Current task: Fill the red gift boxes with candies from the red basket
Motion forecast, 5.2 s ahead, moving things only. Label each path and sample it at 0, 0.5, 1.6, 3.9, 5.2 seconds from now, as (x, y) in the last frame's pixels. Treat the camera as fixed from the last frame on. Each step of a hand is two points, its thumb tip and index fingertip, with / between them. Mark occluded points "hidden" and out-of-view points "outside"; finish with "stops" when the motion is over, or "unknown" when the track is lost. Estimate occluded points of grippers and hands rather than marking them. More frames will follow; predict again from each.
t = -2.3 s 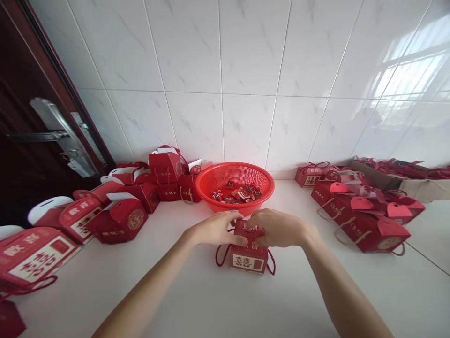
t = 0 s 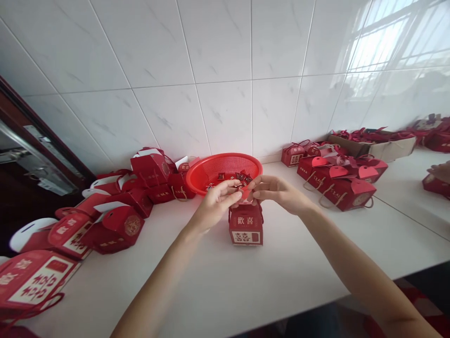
red gift box with cream double-happiness label: (246, 224) (250, 219) (362, 150) hidden (383, 189)
red gift box with gold emblem and white lining: (116, 230) (116, 230) (116, 230) (112, 231) (233, 228)
left hand: (244, 193)/(243, 183) (256, 207)/(249, 175) (314, 323)/(319, 325) (95, 219)/(104, 212) (225, 210)/(212, 215)
right hand: (253, 195)/(250, 191) (246, 192)/(246, 185) (372, 111)/(381, 104) (256, 252)/(251, 256) (243, 225)/(233, 208)

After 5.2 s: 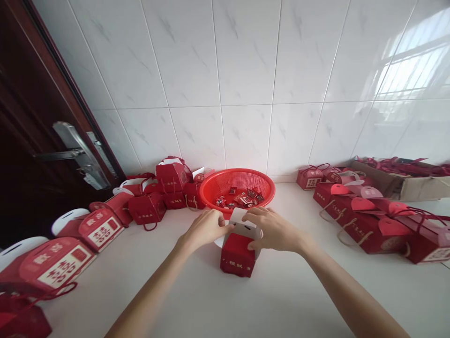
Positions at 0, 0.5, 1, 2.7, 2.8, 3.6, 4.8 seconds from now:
red gift box with gold emblem and white lining: (239, 250) (247, 257) (248, 257) hidden (246, 244) stops
red plastic basket: (237, 192) (237, 192) (237, 192) (237, 192) (237, 192) (249, 191) (240, 187)
left hand: (233, 227)/(220, 231) (241, 242)/(224, 240) (258, 263)/(254, 238) (282, 200)/(268, 215) (276, 192)/(264, 205) (238, 199)/(239, 194) (240, 191)/(244, 183)
right hand: (250, 248)/(241, 227) (247, 245)/(242, 237) (256, 263)/(242, 239) unknown

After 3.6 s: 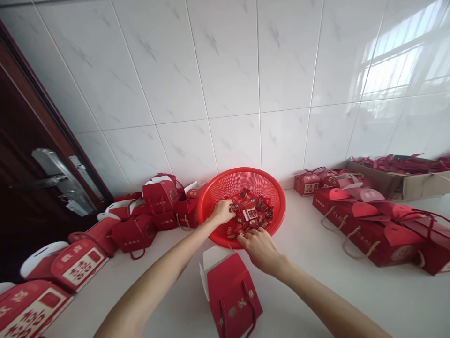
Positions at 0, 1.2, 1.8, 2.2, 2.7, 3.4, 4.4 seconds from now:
red gift box with gold emblem and white lining: (231, 292) (231, 292) (222, 283) (216, 298) (247, 301) (246, 281) (246, 281)
red plastic basket: (241, 207) (233, 202) (235, 201) (234, 200) (235, 208) stops
left hand: (233, 214)/(234, 209) (234, 205)/(239, 195) (212, 238)/(208, 234) (217, 260)/(222, 258) (237, 320)/(240, 331) (233, 234)/(233, 229) (237, 202)/(236, 199)
right hand: (248, 245)/(241, 243) (244, 236)/(241, 239) (246, 235)/(239, 233) (243, 241)/(235, 223) (251, 237)/(245, 221) (264, 211)/(257, 206) (236, 199)/(238, 198)

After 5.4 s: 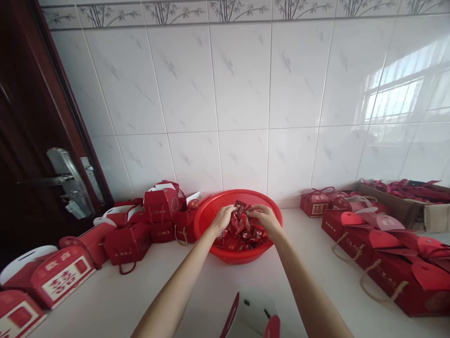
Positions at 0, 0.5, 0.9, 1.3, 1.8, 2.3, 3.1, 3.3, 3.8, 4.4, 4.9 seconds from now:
left hand: (237, 205)/(238, 210) (240, 206)/(242, 212) (243, 205)/(243, 214) (240, 205)/(244, 214) (242, 209)/(243, 207) (234, 213)/(243, 208) (242, 209)/(246, 207) (243, 227)/(248, 230) (226, 232)/(227, 230) (245, 252)/(245, 242) (239, 222)/(244, 220)
right hand: (249, 214)/(250, 210) (250, 209)/(251, 208) (248, 210)/(251, 207) (247, 215)/(251, 212) (247, 210)/(248, 205) (248, 215)/(250, 204) (247, 213)/(250, 204) (254, 205)/(257, 201) (254, 207)/(261, 203) (255, 209)/(260, 200) (256, 208)/(258, 200)

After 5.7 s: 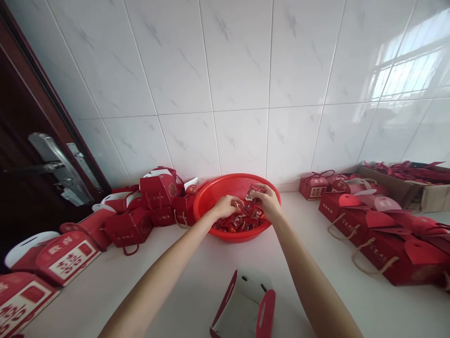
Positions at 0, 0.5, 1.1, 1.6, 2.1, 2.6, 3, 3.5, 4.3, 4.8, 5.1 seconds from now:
left hand: (238, 210)/(244, 206) (245, 229)/(250, 224) (240, 226)/(244, 223) (245, 232)/(253, 231) (245, 226)/(247, 224) (246, 213)/(247, 211) (245, 212)/(246, 204) (238, 207)/(241, 211) (241, 237)/(240, 236) (247, 235)/(239, 237) (243, 234)/(245, 237)

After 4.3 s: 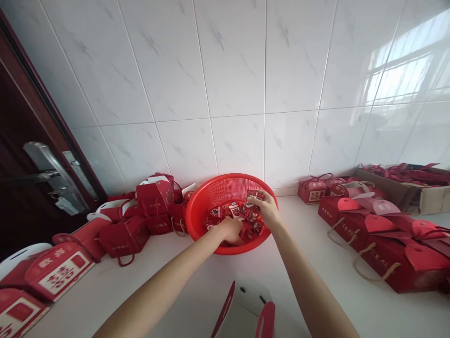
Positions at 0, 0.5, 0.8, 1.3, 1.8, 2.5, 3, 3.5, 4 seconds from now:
bunch of red and dark wrapped candies: (253, 198) (253, 199) (252, 198) (255, 199) (254, 201) (251, 200) (250, 199) (257, 198) (254, 258)
small handful of red wrapped candies: hidden hidden hidden (236, 205) (234, 197) (233, 196) (234, 197) (225, 219) (229, 281)
left hand: (240, 244)/(238, 244) (245, 242)/(238, 244) (242, 242)/(244, 245) (237, 204)/(245, 201) (240, 197)/(238, 187) (242, 195)/(241, 190) (242, 197)/(242, 193) (233, 221)/(235, 212) (243, 313)/(249, 295)
right hand: (247, 198)/(253, 192) (246, 198)/(252, 190) (249, 192)/(252, 190) (255, 189)/(257, 191) (252, 193)/(253, 189) (249, 195)/(248, 191) (246, 198)/(247, 192) (256, 195)/(253, 186) (252, 272)/(236, 252)

